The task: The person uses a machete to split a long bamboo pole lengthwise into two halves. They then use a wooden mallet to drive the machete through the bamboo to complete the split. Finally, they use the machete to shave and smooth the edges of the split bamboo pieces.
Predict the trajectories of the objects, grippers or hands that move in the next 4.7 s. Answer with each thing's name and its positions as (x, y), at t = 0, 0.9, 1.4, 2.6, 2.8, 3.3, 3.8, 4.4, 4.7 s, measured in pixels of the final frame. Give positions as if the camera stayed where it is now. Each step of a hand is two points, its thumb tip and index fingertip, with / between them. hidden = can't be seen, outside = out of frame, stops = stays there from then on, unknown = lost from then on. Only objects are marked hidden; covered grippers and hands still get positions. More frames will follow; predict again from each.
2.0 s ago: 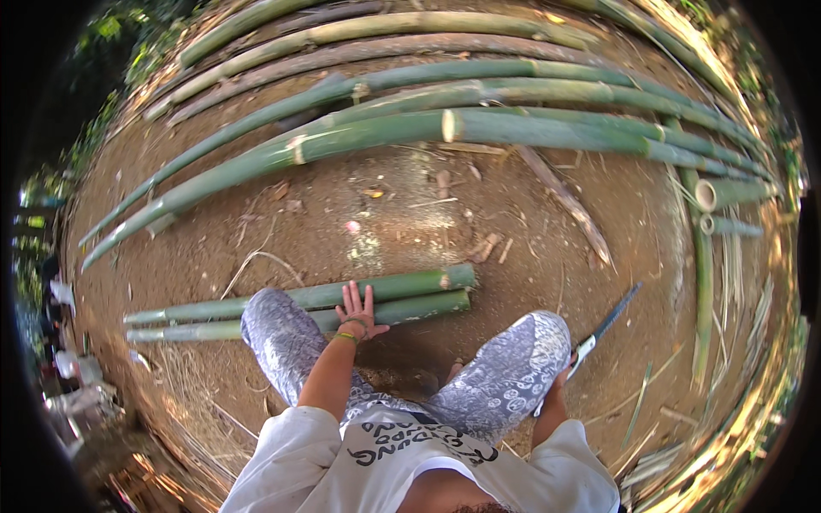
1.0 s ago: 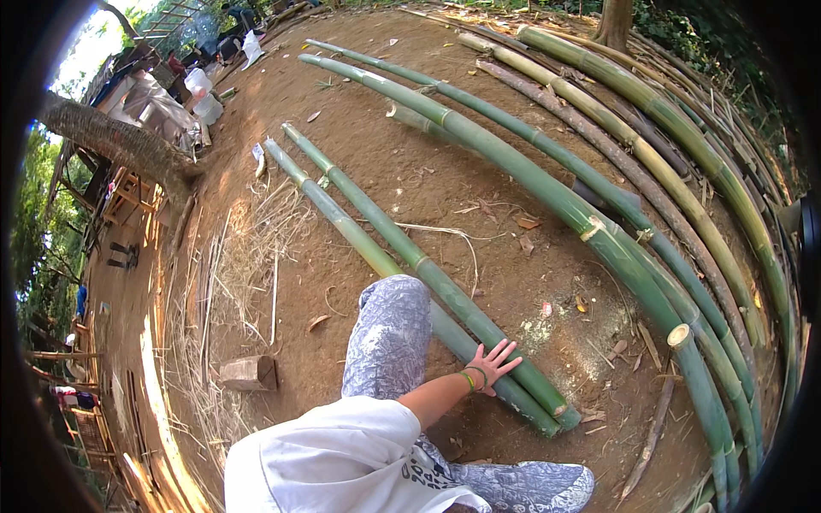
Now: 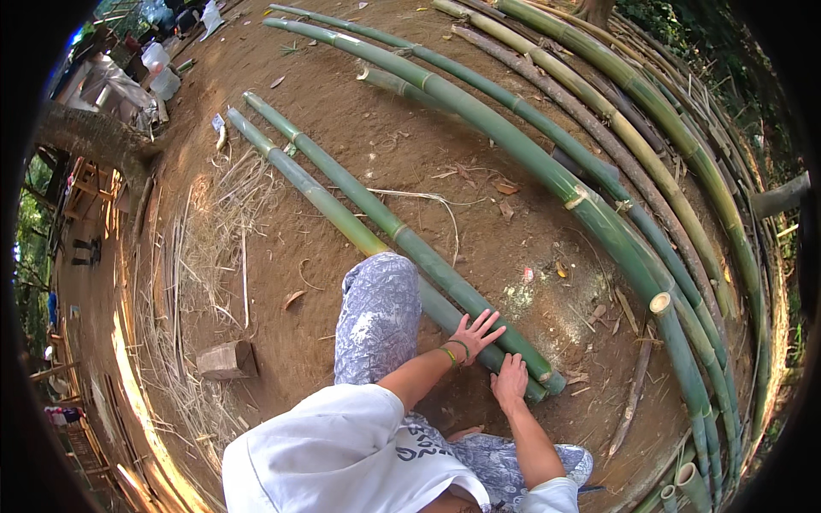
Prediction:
thick green bamboo pole with a yellowish band: (369, 244) (317, 208) (181, 138) (120, 35) (104, 76) (82, 130) hidden (70, 95) (129, 41)
left hand: (468, 361)/(504, 326) (383, 263)/(327, 236) (218, 180)/(239, 233) unknown
right hand: (493, 378)/(509, 356) (513, 424)/(534, 371) outside/(487, 507) (196, 118)/(246, 28) (233, 74)/(246, 30) unknown

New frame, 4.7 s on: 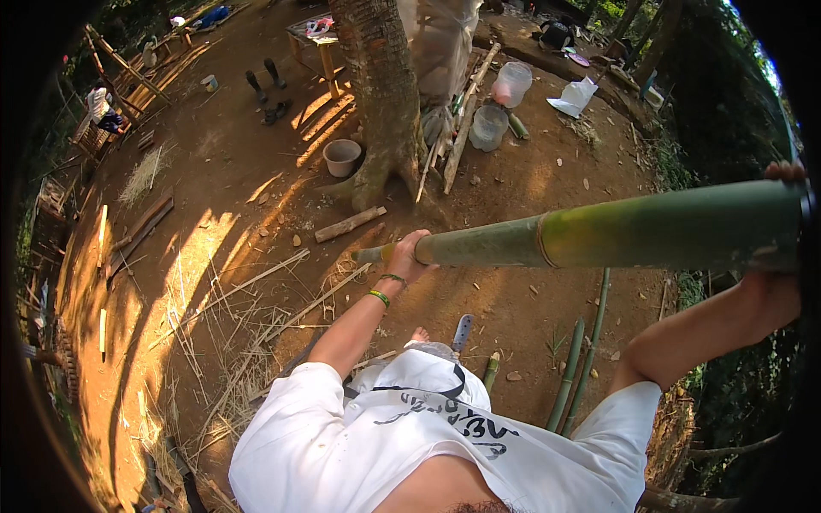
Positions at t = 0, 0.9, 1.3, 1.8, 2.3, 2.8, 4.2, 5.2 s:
thick green bamboo pole with a yellowish band: (545, 240) (481, 199) (472, 248) (467, 222) (497, 243) (597, 284) (478, 258) (513, 300)
short wooden log mallet: (350, 224) (350, 224) (350, 224) (350, 224) (350, 224) (350, 224) (349, 225) (458, 287)
left hand: (438, 263)/(430, 233) (452, 190)/(456, 211) (464, 230)/(471, 238) (433, 194)/(422, 182) (494, 232)/(466, 176) (602, 307)/(620, 275) (336, 241)/(334, 225) (462, 304)/(474, 291)

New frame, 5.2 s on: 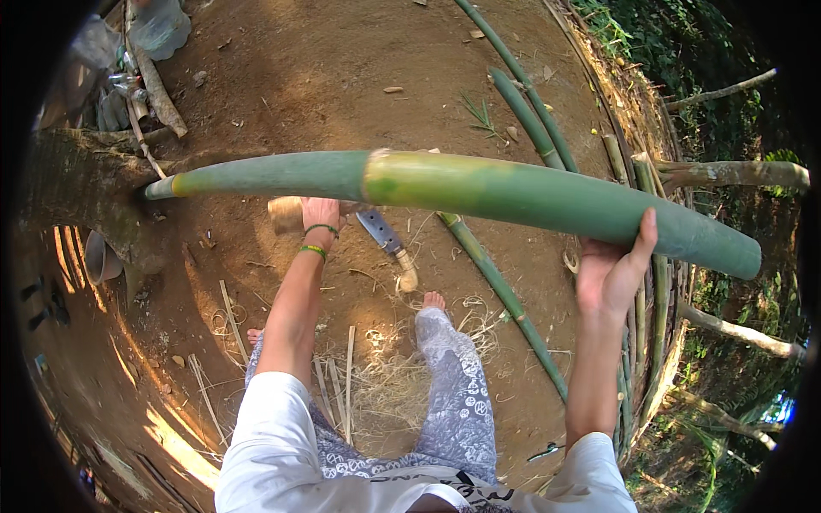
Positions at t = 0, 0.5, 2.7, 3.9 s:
thick green bamboo pole with a yellowish band: (410, 180) (704, 265) (135, 478) hidden
machete with a perforated blade and wooden handle: (386, 239) hidden (389, 248) (709, 269)
short wooden log mallet: (314, 212) hidden (409, 175) (409, 175)
right hand: (654, 212)/(630, 193) (688, 400)/(682, 193) (413, 273)/(413, 266) (690, 427)/(687, 408)

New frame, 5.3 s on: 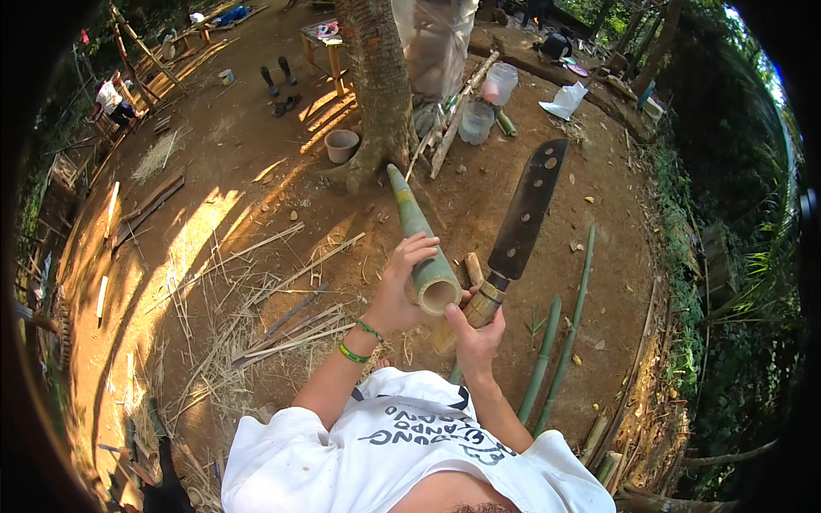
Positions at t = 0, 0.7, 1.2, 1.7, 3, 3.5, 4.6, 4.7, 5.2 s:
thick green bamboo pole with a yellowish band: (416, 228) (416, 225) (425, 212) (437, 206) (425, 197) (425, 197) (426, 215) (425, 212) (429, 219)
machete with a perforated blade and wooden handle: (518, 233) (498, 221) (517, 233) (520, 289) (461, 248) (458, 252) (451, 247) (448, 245) (448, 257)
left hand: (449, 302)/(441, 252) (440, 299)/(453, 264) (456, 269)/(462, 235) (476, 253)/(475, 222) (452, 250)/(462, 219) (451, 250)/(461, 218) (447, 252)/(450, 209) stops
right hand: (449, 305)/(469, 291) (441, 304)/(459, 290) (467, 329)/(480, 307) (470, 365)/(483, 353) (450, 339)/(461, 334) (448, 339)/(459, 335) (441, 329)/(454, 337) stops

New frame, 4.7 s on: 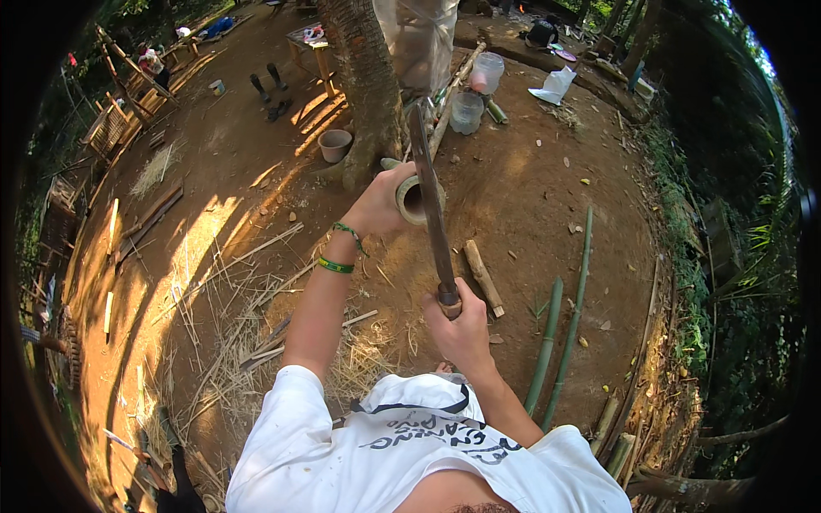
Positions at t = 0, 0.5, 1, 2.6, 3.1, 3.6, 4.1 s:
thick green bamboo pole with a yellowish band: (409, 187) (414, 193) (405, 192) (420, 200) (413, 200) (421, 203) (417, 196)
machete with a perforated blade and wooden handle: (432, 215) (433, 227) (423, 219) (429, 238) (422, 238) (430, 232) (424, 218)
left hand: (432, 224)/(432, 182) (431, 230)/(434, 185) (411, 153)/(434, 89) (506, 139)/(531, 106) (482, 142)/(503, 106) (513, 153)/(541, 121) (471, 124)/(490, 97)
right hand: (429, 298)/(444, 306) (429, 303)/(441, 308) (429, 300)/(441, 308) (435, 282)/(445, 285) (428, 287)/(439, 288) (429, 284)/(441, 284) (424, 267)/(434, 270)

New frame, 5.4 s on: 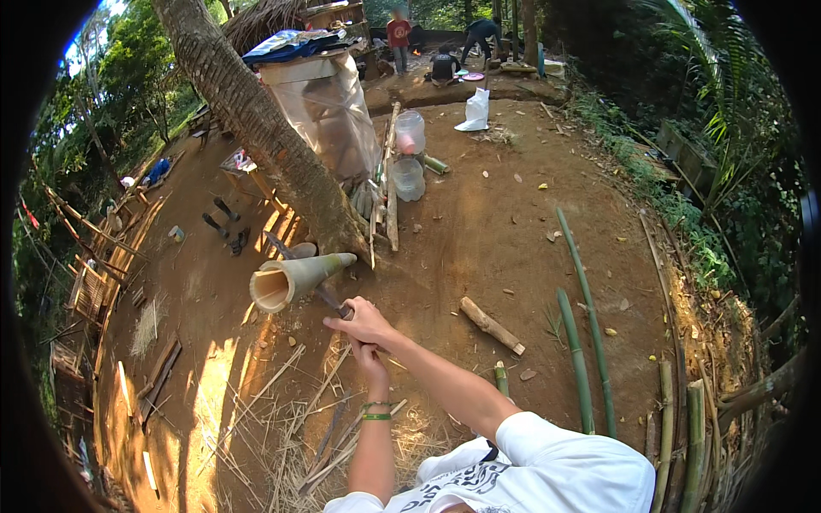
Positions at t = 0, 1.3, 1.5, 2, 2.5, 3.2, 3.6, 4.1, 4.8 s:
thick green bamboo pole with a yellowish band: (308, 273) (308, 272) (308, 275) (292, 285) (274, 263) (266, 211) (301, 218) (357, 231) (345, 200)
machete with a perforated blade and wooden handle: (321, 291) hidden hidden (238, 346) (254, 289) (264, 216) (303, 226) (338, 260) (336, 220)
short wooden log mallet: (491, 326) (490, 328) (484, 329) (479, 318) (475, 236) (435, 215) (436, 212) (550, 100) (414, 87)
left hand: (360, 340)/(353, 323) (296, 346)/(281, 346) (303, 343)/(287, 343) (295, 370)/(278, 369) (284, 330)/(269, 321) (254, 279)/(245, 265) (289, 271)/(277, 270) (321, 290)/(316, 288) (308, 269)/(308, 258)
right hand: (324, 326)/(342, 316) (507, 354)/(517, 335) (497, 349)/(505, 332) (483, 335)/(494, 330) (493, 280)/(501, 263) (460, 299)/(472, 256) (460, 295)/(474, 252) (479, 222)/(524, 171) (428, 193)/(456, 140)

